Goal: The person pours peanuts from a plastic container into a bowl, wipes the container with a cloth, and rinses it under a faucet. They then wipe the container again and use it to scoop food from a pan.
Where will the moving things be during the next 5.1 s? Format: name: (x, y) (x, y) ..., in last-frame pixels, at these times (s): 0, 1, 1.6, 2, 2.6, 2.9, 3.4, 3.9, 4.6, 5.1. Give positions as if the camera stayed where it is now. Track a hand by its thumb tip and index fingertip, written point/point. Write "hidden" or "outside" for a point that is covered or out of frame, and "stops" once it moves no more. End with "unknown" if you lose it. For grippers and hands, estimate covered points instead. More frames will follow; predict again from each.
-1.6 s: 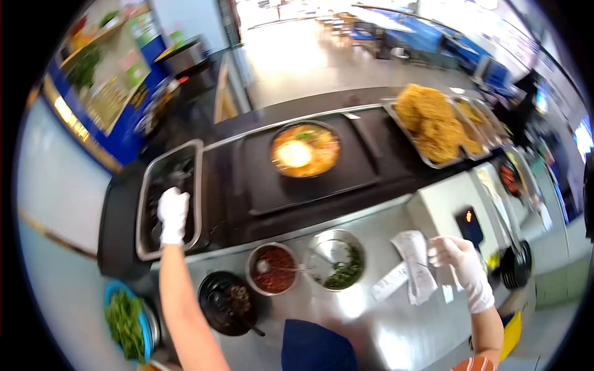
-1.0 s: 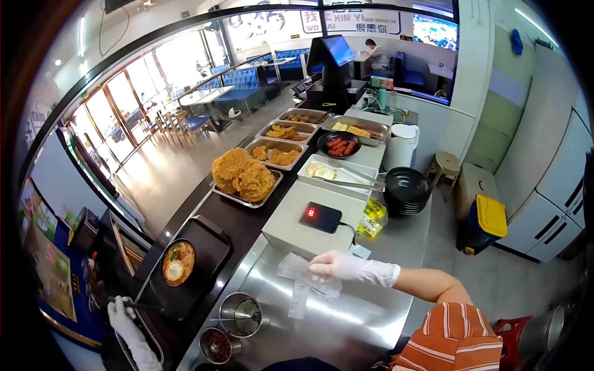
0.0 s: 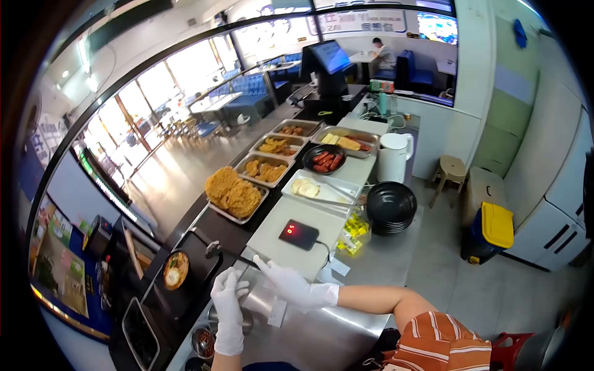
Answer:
black soup spoon: (232, 255) (172, 255) (175, 257) (178, 259) stops
blue cloth: (269, 366) (269, 366) (269, 366) (269, 366) (269, 366) (269, 366) (269, 366) outside outside outside
left hand: (233, 273)/(234, 270) (175, 317)/(178, 315) (180, 310)/(184, 309) (177, 312)/(180, 313) (175, 314)/(176, 315) (174, 312)/(175, 314) outside outside outside outside
right hand: (275, 278)/(260, 255) (185, 263)/(178, 256) (188, 263)/(181, 257) (189, 265)/(186, 255) (213, 250)/(219, 245) (212, 249)/(218, 245) (246, 334)/(241, 333) outside outside outside

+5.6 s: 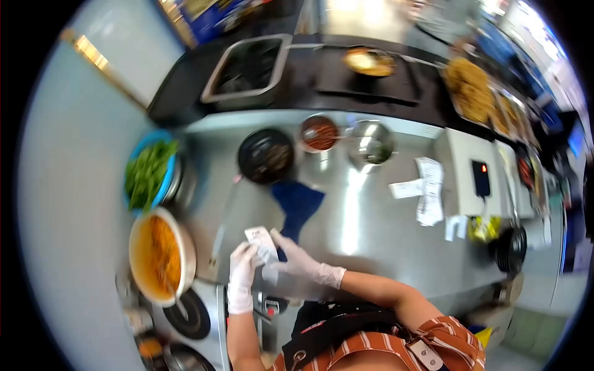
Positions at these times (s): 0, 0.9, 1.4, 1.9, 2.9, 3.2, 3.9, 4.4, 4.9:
blue cloth: (297, 206) (297, 206) (297, 206) (297, 206) (294, 209) (291, 215) (253, 210) (327, 254) (326, 255)
long paper receipt: (262, 245) (421, 184) (433, 191) (428, 192) stops
black bowl of chopped topping: (266, 156) (266, 156) (266, 156) (266, 156) (266, 156) (266, 156) (266, 156) (266, 156) (266, 141)
small black ladle: (258, 154) (258, 154) (258, 154) (258, 154) (274, 163) (245, 154) stops
left hand: (257, 248)/(260, 243) (425, 171)/(423, 169) (373, 211)/(372, 197) (290, 254)/(285, 245) (287, 251)/(282, 245) (285, 251)/(281, 247) (245, 223)/(241, 212) (309, 242)/(310, 239) (258, 164)/(262, 166)
right hand: (274, 265)/(275, 230) (435, 196)/(433, 199) (434, 215)/(443, 202) (342, 228)/(337, 222) (287, 171)/(278, 164) (306, 208)/(298, 188) (272, 205)/(258, 197) (348, 245)/(339, 241) (342, 248)/(340, 241)

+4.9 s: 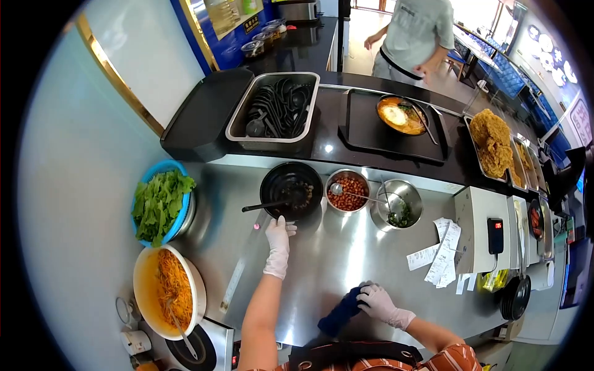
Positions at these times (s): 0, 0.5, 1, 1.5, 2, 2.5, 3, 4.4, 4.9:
blue cloth: (343, 311) (326, 280) (355, 249) (364, 266) (359, 276) (354, 230) (402, 244) (271, 266) (379, 306)
left hand: (282, 217)/(286, 218) (322, 300)/(324, 288) (337, 276)/(339, 269) (342, 285)/(339, 279) (334, 284)/(336, 278) (338, 238)/(339, 233) (386, 258)/(401, 243) (250, 301)/(253, 294) (361, 343)/(366, 337)
right hand: (361, 306)/(360, 300) (335, 266)/(327, 259) (374, 255)/(372, 246) (324, 136)/(314, 106) (358, 259)/(348, 244) (374, 241)/(370, 228) (419, 242)/(417, 234) (295, 259)/(278, 259) (403, 304)/(389, 302)

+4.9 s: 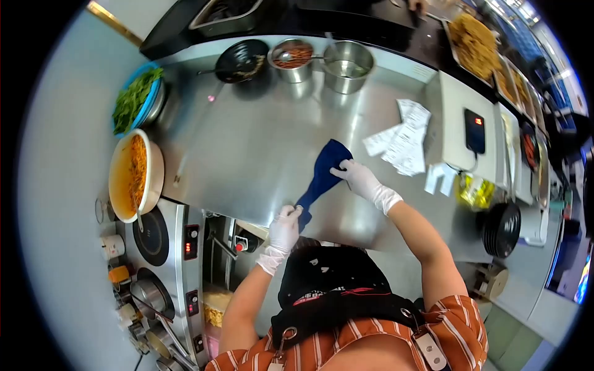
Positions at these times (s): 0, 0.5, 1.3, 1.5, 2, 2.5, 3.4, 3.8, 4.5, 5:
blue cloth: (323, 176) (433, 254) (432, 231) (398, 234) (247, 239) (207, 261) (237, 245) (236, 317) outside outside
left hand: (296, 217)/(301, 210) (399, 266)/(406, 264) (404, 236)/(411, 229) (364, 239)/(373, 231) (221, 248)/(224, 244) (175, 252)/(181, 246) (207, 222)/(210, 217) (208, 322)/(208, 316) outside outside
right hand: (352, 179)/(333, 171) (436, 267)/(434, 258) (449, 236)/(461, 223) (419, 240)/(430, 224) (281, 241)/(278, 233) (232, 266)/(224, 254) (279, 268)/(282, 265) (264, 306)/(258, 296) outside outside

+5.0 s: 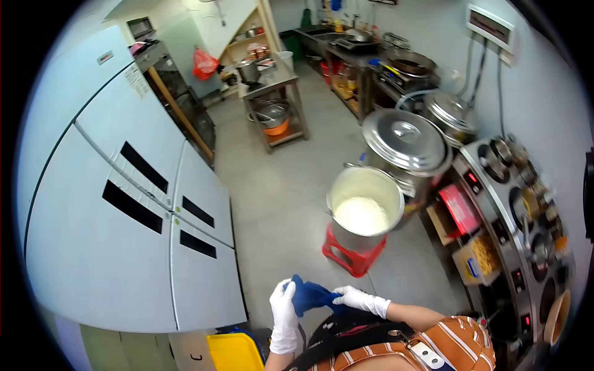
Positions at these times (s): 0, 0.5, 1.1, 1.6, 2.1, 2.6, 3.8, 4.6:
blue cloth: (312, 296) (228, 209) (264, 116) (301, 70) (307, 50) (295, 39) (309, 18) (323, 27)
left hand: (292, 284)/(294, 280) (205, 199)/(206, 198) (256, 102)/(258, 103) (294, 59)/(294, 60) (302, 41)/(302, 42) (293, 31)/(294, 32) (307, 16)/(308, 17) (323, 25)/(324, 27)
right hand: (333, 302)/(330, 300) (251, 208)/(250, 210) (278, 127)/(278, 128) (311, 79)/(310, 81) (314, 57)/(314, 58) (298, 45)/(297, 47) (318, 25)/(320, 26) (333, 28)/(333, 28)

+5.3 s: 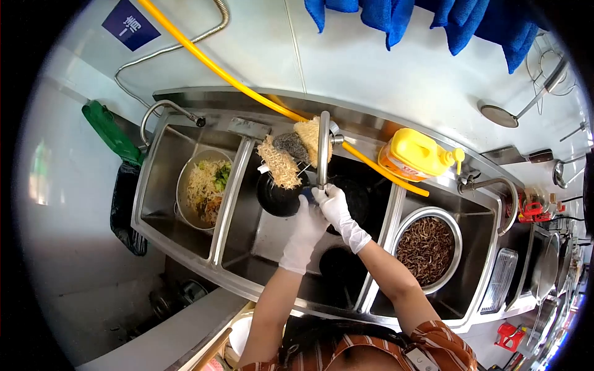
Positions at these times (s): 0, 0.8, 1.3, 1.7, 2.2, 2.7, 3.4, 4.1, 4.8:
blue cloth: (313, 195) (321, 226) (312, 205) (323, 209) (318, 213) (310, 217) (317, 219) (314, 212) (320, 201)
left hand: (303, 196)/(323, 196) (309, 205)/(320, 203) (300, 200)/(320, 203) (310, 205)/(325, 199) (304, 212)/(313, 210) (298, 200)/(314, 196) (306, 203)/(318, 204) (295, 195)/(320, 196) (304, 197)/(320, 211)
right hand: (315, 192)/(313, 193) (314, 203)/(318, 204) (314, 203)/(315, 198) (301, 230)/(303, 227) (306, 211)/(310, 215) (303, 204)/(305, 196) (311, 201)/(316, 207) (331, 195)/(333, 187) (317, 209)/(316, 198)

